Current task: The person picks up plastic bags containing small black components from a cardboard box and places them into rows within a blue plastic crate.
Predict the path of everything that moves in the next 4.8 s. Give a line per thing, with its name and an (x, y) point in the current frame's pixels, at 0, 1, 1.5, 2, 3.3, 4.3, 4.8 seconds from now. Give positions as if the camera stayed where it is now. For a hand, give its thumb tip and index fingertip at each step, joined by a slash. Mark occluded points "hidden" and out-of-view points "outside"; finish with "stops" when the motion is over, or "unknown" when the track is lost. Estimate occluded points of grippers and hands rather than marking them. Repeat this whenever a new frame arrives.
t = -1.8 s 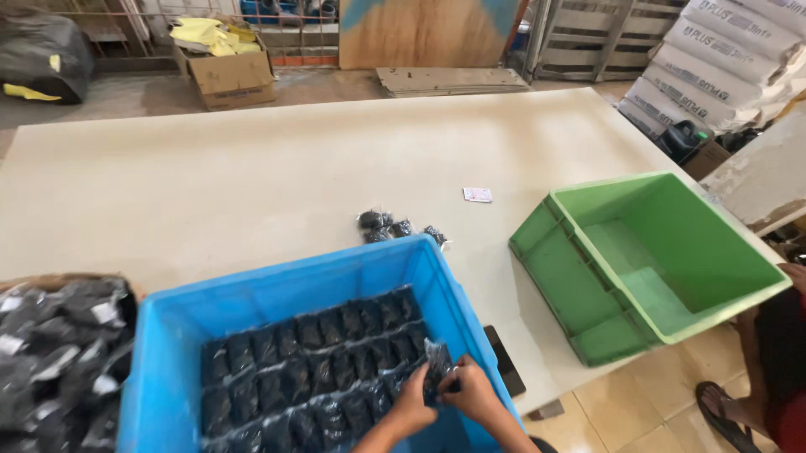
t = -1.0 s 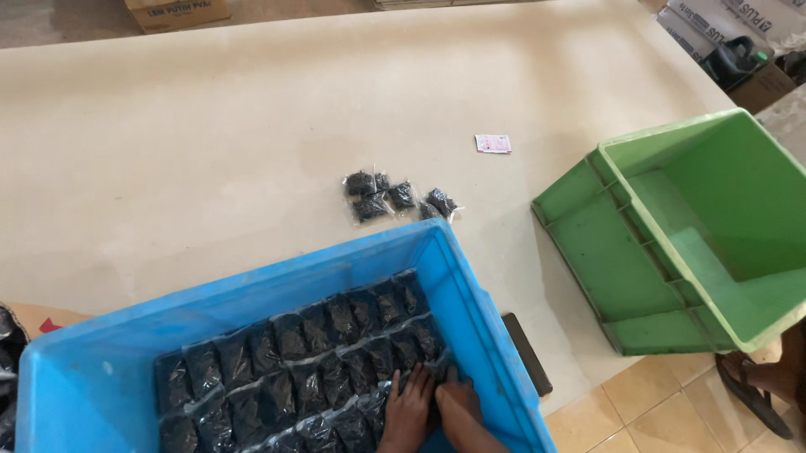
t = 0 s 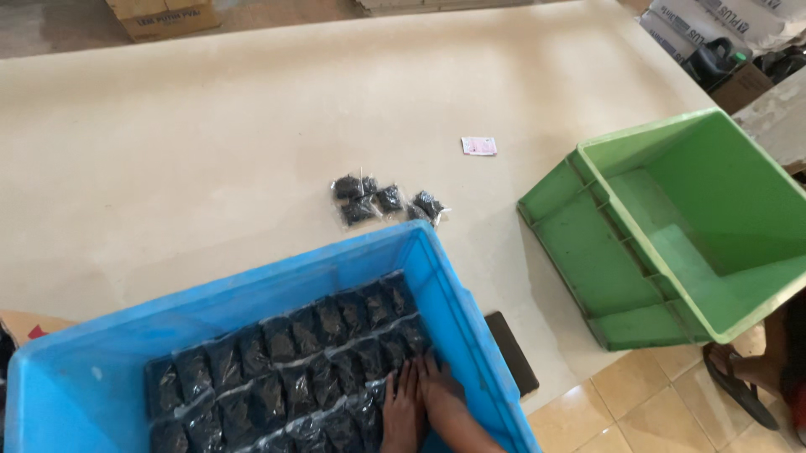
clear bag of black components: (422, 372) hidden hidden hidden hidden (438, 406) (438, 406)
right hand: (428, 393)/(418, 365) (395, 414)/(383, 375) outside outside outside outside outside

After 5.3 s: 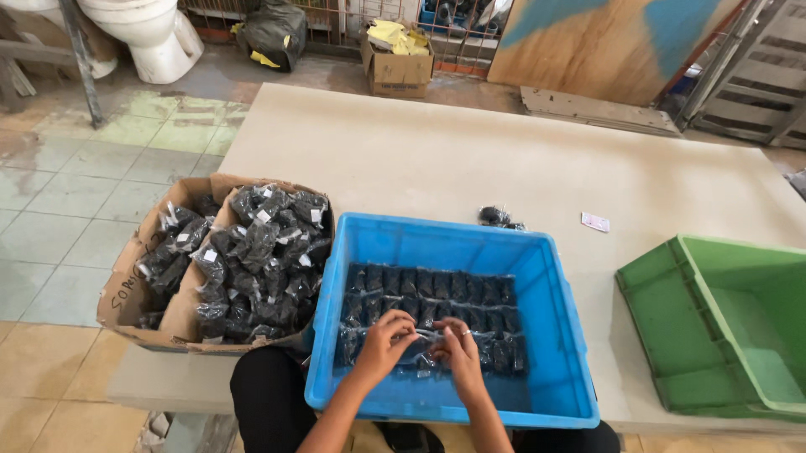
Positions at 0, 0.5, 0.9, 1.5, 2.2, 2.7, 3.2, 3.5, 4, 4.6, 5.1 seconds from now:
clear bag of black components: (424, 346) (424, 349) (426, 349) (425, 351) (425, 358) (420, 350) (414, 347) (411, 347) (417, 331) stops
left hand: (419, 345)/(418, 341) (416, 337)/(416, 338) (423, 332)/(425, 338) (422, 335)/(421, 341) (420, 348)/(420, 349) (422, 341)/(410, 346) (409, 337)/(409, 335) (409, 333)/(411, 338) (416, 323)/(418, 328) (411, 326)/(412, 326) (413, 326)/(409, 319)
right hand: (448, 340)/(443, 328) (432, 346)/(432, 346) (438, 336)/(439, 349) (434, 342)/(437, 342) (431, 349)/(435, 351) (428, 336)/(432, 338) (429, 341)/(423, 334) (414, 351)/(415, 338) (425, 323)/(430, 335) (425, 327)/(419, 317) (427, 321)/(418, 326)

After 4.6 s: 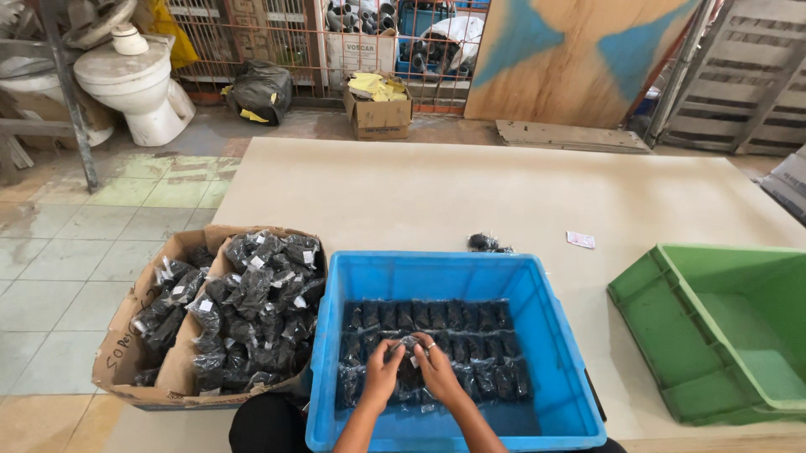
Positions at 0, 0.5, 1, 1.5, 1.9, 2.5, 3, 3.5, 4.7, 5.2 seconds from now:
clear bag of black components: (407, 359) (409, 363) (402, 358) (401, 358) (397, 340) (386, 337) (386, 344) (408, 366) (378, 375) (363, 390)
left hand: (405, 352)/(406, 352) (408, 352)/(403, 347) (391, 354)/(402, 356) (388, 350)/(395, 351) (396, 350)/(395, 346) (405, 355)/(388, 337) (405, 358)/(388, 342) (421, 384)/(413, 362) (374, 354)/(371, 377) (350, 375)/(346, 369)
right hand: (419, 352)/(413, 344) (421, 347)/(413, 353) (413, 354)/(407, 352) (401, 365)/(403, 350) (402, 376)/(412, 341) (423, 372)/(425, 350) (409, 395)/(411, 398) (420, 359)/(429, 374) (375, 398)/(375, 361) (356, 405)/(360, 400)

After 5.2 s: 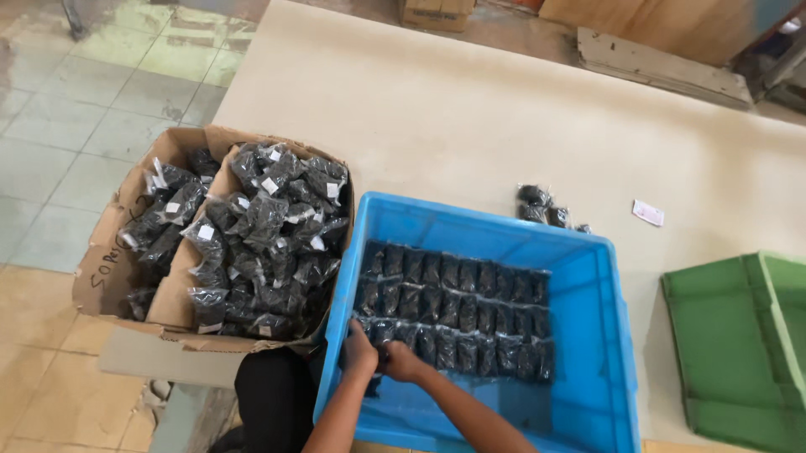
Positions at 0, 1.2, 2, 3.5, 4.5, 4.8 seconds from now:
clear bag of black components: (378, 356) (355, 368) (353, 362) (349, 354) hidden hidden
left hand: (366, 337)/(361, 327) (374, 356)/(371, 359) (371, 334)/(366, 339) (379, 379)/(369, 344) (285, 248)/(262, 235) (298, 245)/(275, 236)
right hand: (369, 373)/(374, 368) (365, 368)/(353, 345) (374, 361)/(349, 346) (360, 348)/(362, 308) (266, 226)/(268, 199) (267, 224)/(260, 206)

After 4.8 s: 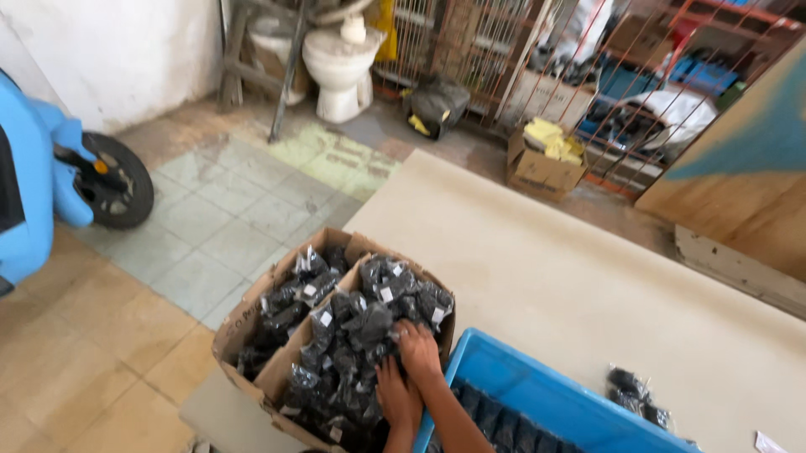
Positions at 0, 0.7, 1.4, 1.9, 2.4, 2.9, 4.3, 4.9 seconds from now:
clear bag of black components: (397, 345) (417, 392) outside outside outside outside outside outside
left hand: (412, 369)/(392, 352) (414, 407)/(395, 369) outside outside outside outside outside outside
right hand: (393, 340)/(393, 322) (442, 386)/(434, 372) outside outside outside outside outside outside

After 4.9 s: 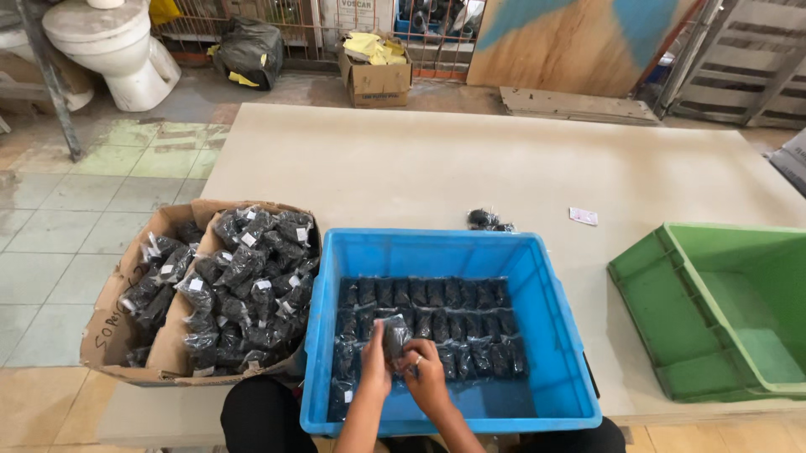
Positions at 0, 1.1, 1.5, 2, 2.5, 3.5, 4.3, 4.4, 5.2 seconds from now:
clear bag of black components: (394, 337) (391, 347) (395, 348) (405, 351) (403, 346) (391, 327) (384, 345) (382, 343) (364, 386)
left hand: (385, 323)/(392, 329) (396, 339)/(394, 334) (404, 343)/(396, 334) (417, 382)/(415, 363) (414, 381)/(408, 370) (391, 319)/(389, 321) (390, 329)/(384, 331) (386, 328)/(384, 333) (362, 354)/(353, 382)
right hand: (402, 367)/(406, 371) (395, 380)/(406, 369) (392, 373)/(398, 349) (420, 351)/(416, 336) (411, 324)/(407, 333) (390, 355)/(396, 333) (394, 360)/(396, 332) (388, 368)/(383, 339) (369, 398)/(354, 380)

